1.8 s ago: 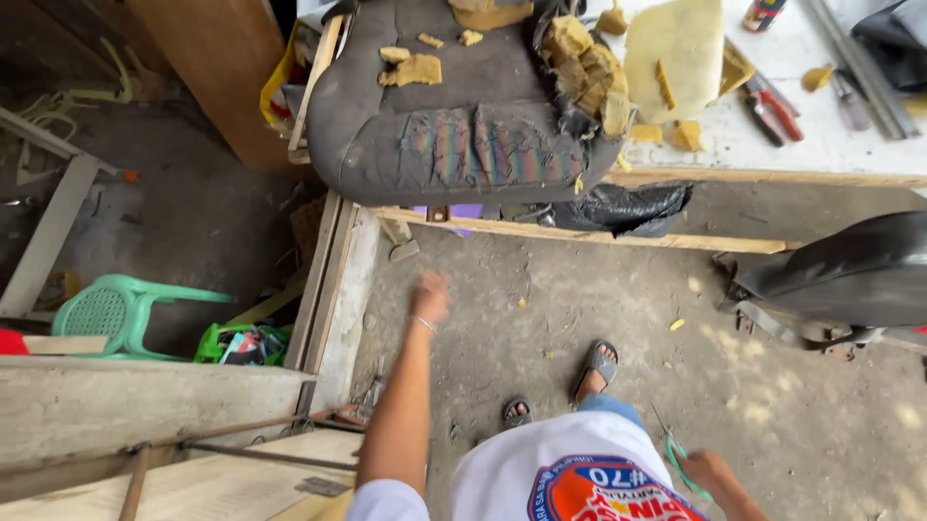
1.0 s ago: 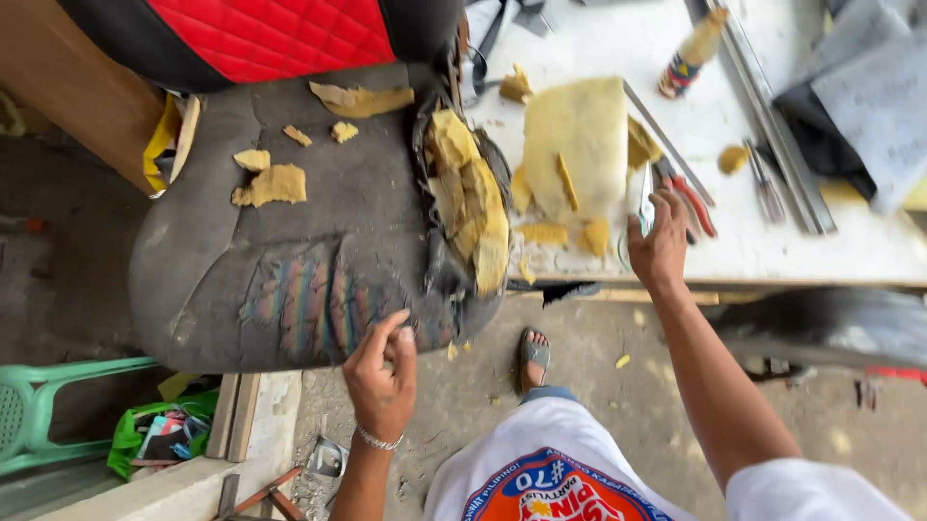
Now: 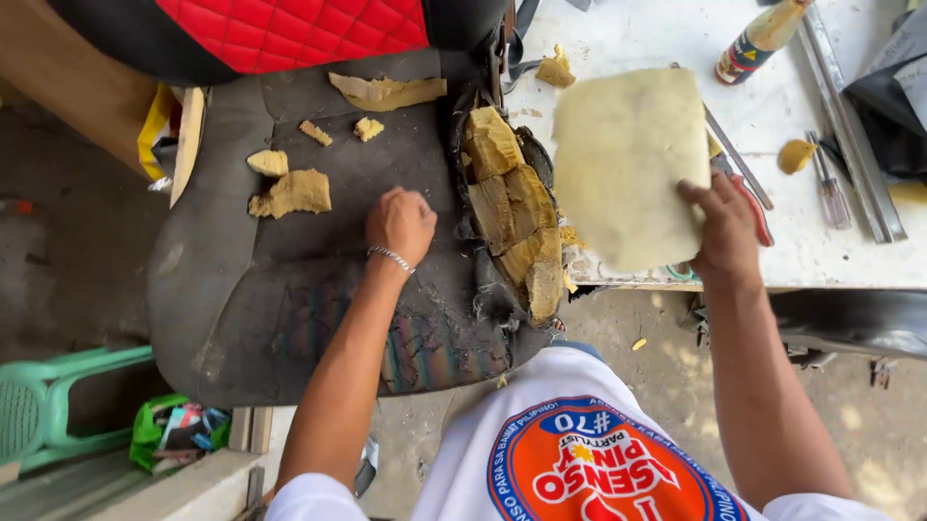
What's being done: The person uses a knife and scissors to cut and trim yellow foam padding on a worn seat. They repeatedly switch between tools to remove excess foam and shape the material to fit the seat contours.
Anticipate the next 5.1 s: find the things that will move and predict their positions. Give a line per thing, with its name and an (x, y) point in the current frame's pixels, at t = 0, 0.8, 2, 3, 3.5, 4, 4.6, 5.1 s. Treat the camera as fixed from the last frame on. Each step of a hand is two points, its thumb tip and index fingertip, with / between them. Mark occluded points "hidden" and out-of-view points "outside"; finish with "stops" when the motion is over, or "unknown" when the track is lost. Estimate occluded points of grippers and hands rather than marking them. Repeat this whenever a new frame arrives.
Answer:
green-handled scissors: (681, 271) (681, 271) (676, 224) (553, 186) (503, 124) (479, 116) (477, 128) (473, 136)
pale yellow foam sheet: (632, 168) (646, 221) (361, 148) (344, 182) stops
left hand: (425, 218)/(428, 221) (601, 249)/(586, 243) (356, 159)/(322, 164) (464, 198)/(465, 186) (462, 185)/(466, 190) (462, 191)/(461, 192) (457, 186)/(459, 195) (458, 180)/(457, 192)
right hand: (680, 185)/(685, 163) (711, 208)/(718, 196) (659, 264)/(687, 240) (571, 217)/(594, 182) (518, 124)/(499, 92) (489, 115)/(477, 89) (482, 122)/(471, 96) (469, 139)/(471, 109)

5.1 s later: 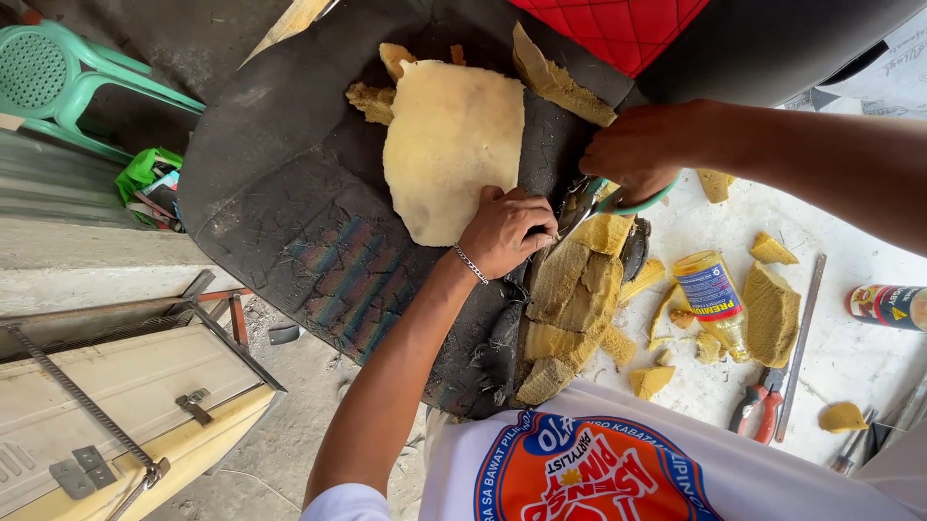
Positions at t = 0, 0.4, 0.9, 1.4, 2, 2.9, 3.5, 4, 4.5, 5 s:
green-handled scissors: (600, 201) (603, 202) (608, 202) (590, 214) (648, 203) (656, 373) (652, 386) (684, 377) (679, 397) (679, 397)
left hand: (553, 231)/(543, 239) (548, 231)/(543, 236) (542, 233)/(543, 235) (551, 235)/(545, 235) (552, 222)/(561, 217) (529, 311)/(517, 275) (494, 320)/(506, 290) (475, 345)/(505, 301) (486, 383)/(512, 310) (480, 372)/(503, 329)
right hand: (595, 208)/(620, 181) (608, 201)/(625, 175) (628, 224)/(623, 175) (596, 226)/(597, 200) (671, 222)/(688, 182) (634, 390)/(655, 399) (630, 403)/(646, 414) (667, 400)/(689, 400) (506, 398)/(578, 382) (512, 482)/(525, 472)

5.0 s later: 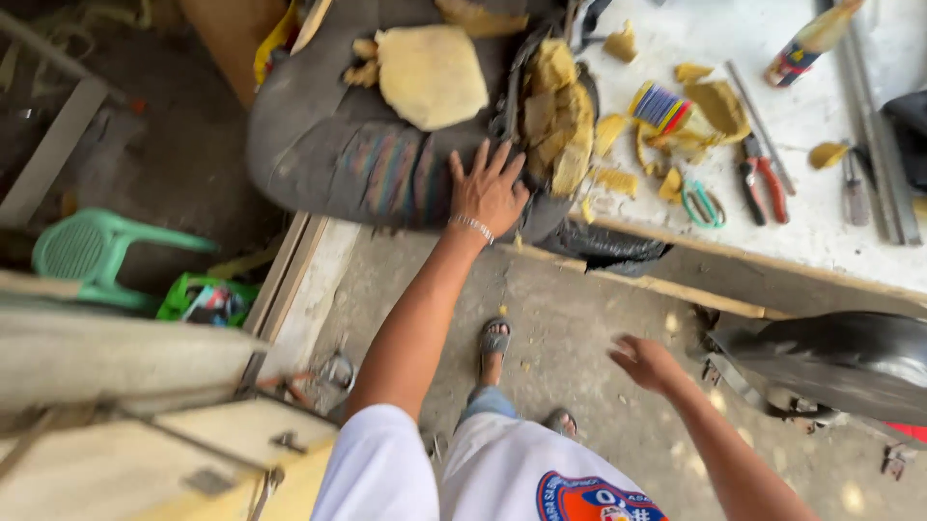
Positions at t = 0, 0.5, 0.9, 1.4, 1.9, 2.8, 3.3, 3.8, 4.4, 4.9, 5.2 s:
green-handled scissors: (697, 195) (697, 195) (697, 195) (694, 188) (725, 184) (620, 133) (613, 119) (657, 178) stops
long thin hacksaw blade: (760, 127) (760, 127) (760, 127) (760, 127) (760, 127) (760, 127) (760, 127) (760, 127) (746, 124) (776, 102) (842, 121)
left hand: (519, 193)/(521, 162) (524, 203)/(522, 169) (523, 203)/(520, 166) (531, 194)/(533, 174) (537, 187)/(531, 161) (581, 181)/(536, 170) (585, 182)/(534, 169) (570, 181)/(536, 169) (575, 179)/(543, 163) (577, 170)/(546, 157) (571, 176)/(545, 151)

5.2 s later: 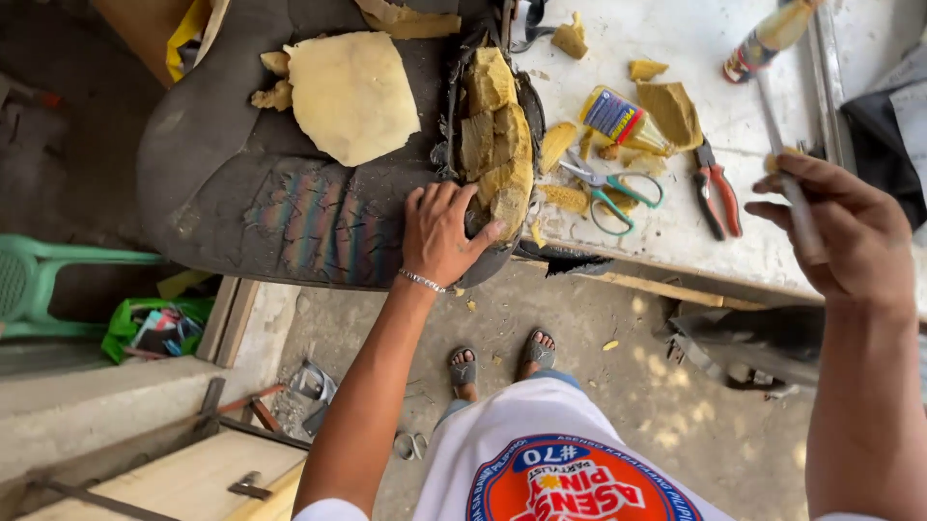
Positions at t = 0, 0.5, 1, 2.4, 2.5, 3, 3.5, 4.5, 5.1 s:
long thin hacksaw blade: (786, 166) (522, 435) (486, 318) (484, 260) (479, 242) (481, 238) (487, 268) (458, 247) (463, 266)
left hand: (502, 225)/(475, 191) (501, 235)/(485, 194) (492, 180)/(498, 175) (490, 175)/(482, 184) (489, 175)/(482, 184) (489, 173)/(479, 181) (490, 175)/(480, 183) (483, 168)/(476, 176) (487, 185)/(494, 179)
right hand: (792, 201)/(782, 170) (589, 344)/(571, 357) (534, 268)/(537, 228) (524, 260)/(520, 222) (515, 236)/(510, 199) (512, 235)/(506, 198) (521, 269)/(515, 223) (501, 237)/(498, 205) (504, 240)/(501, 205)

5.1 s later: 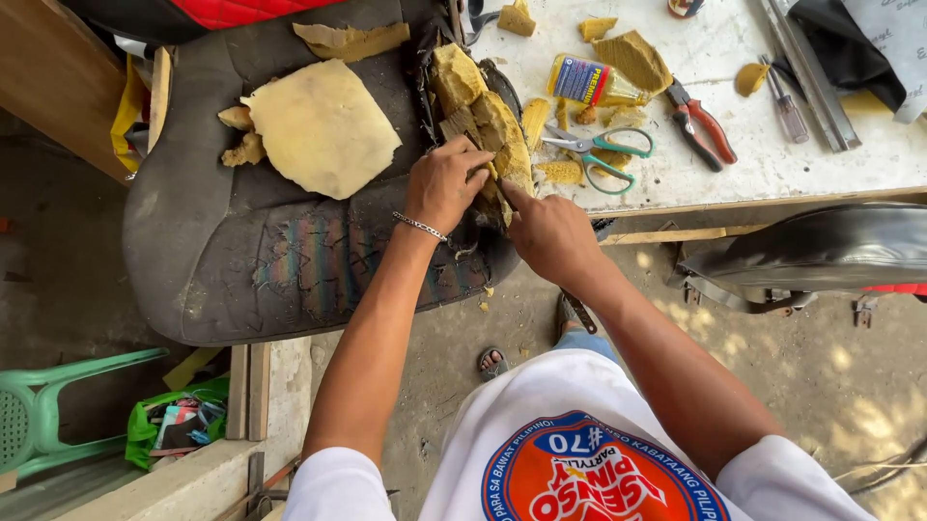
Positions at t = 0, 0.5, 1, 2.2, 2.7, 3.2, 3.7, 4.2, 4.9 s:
long thin hacksaw blade: (533, 239) (536, 240) (559, 280) (763, 157) (737, 96) (670, 145) (664, 157) (699, 143) (682, 111)
left hand: (486, 169)/(491, 161) (481, 163)/(479, 168) (479, 163)/(477, 167) (575, 120)/(586, 74) (493, 158)/(480, 160) (548, 192)/(495, 191) (491, 204)/(490, 205) (449, 196)/(455, 205) (545, 182)/(493, 166)
right hand: (520, 218)/(505, 185) (526, 224)/(506, 192) (538, 256)/(515, 213) (762, 144)/(754, 121) (729, 86)/(706, 72) (667, 143)/(630, 121) (663, 155)/(621, 134) (699, 140)/(662, 116) (679, 108)/(666, 91)

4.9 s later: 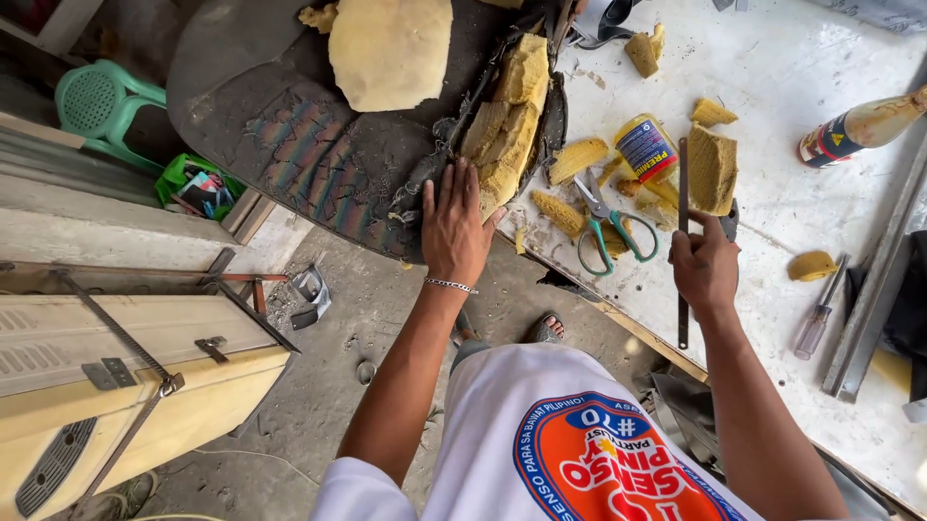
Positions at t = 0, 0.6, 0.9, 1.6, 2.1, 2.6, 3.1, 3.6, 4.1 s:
long thin hacksaw blade: (684, 243) (685, 253) (744, 215) (748, 233) stops
left hand: (507, 212)/(473, 169) (536, 174)/(493, 123) (523, 158)/(485, 119) (502, 210)/(465, 157) (512, 205)/(466, 150) (525, 115)/(502, 100) (477, 142)/(462, 112) (475, 240)/(464, 177) (345, 393)/(344, 375)
right hand: (680, 238)/(688, 216) (683, 250)/(690, 225) (744, 221)/(750, 199) (749, 231)/(754, 216) (746, 227)/(760, 220) (747, 236)/(760, 230) (739, 231)/(759, 224) (466, 224)/(505, 187) (500, 458)/(498, 451)

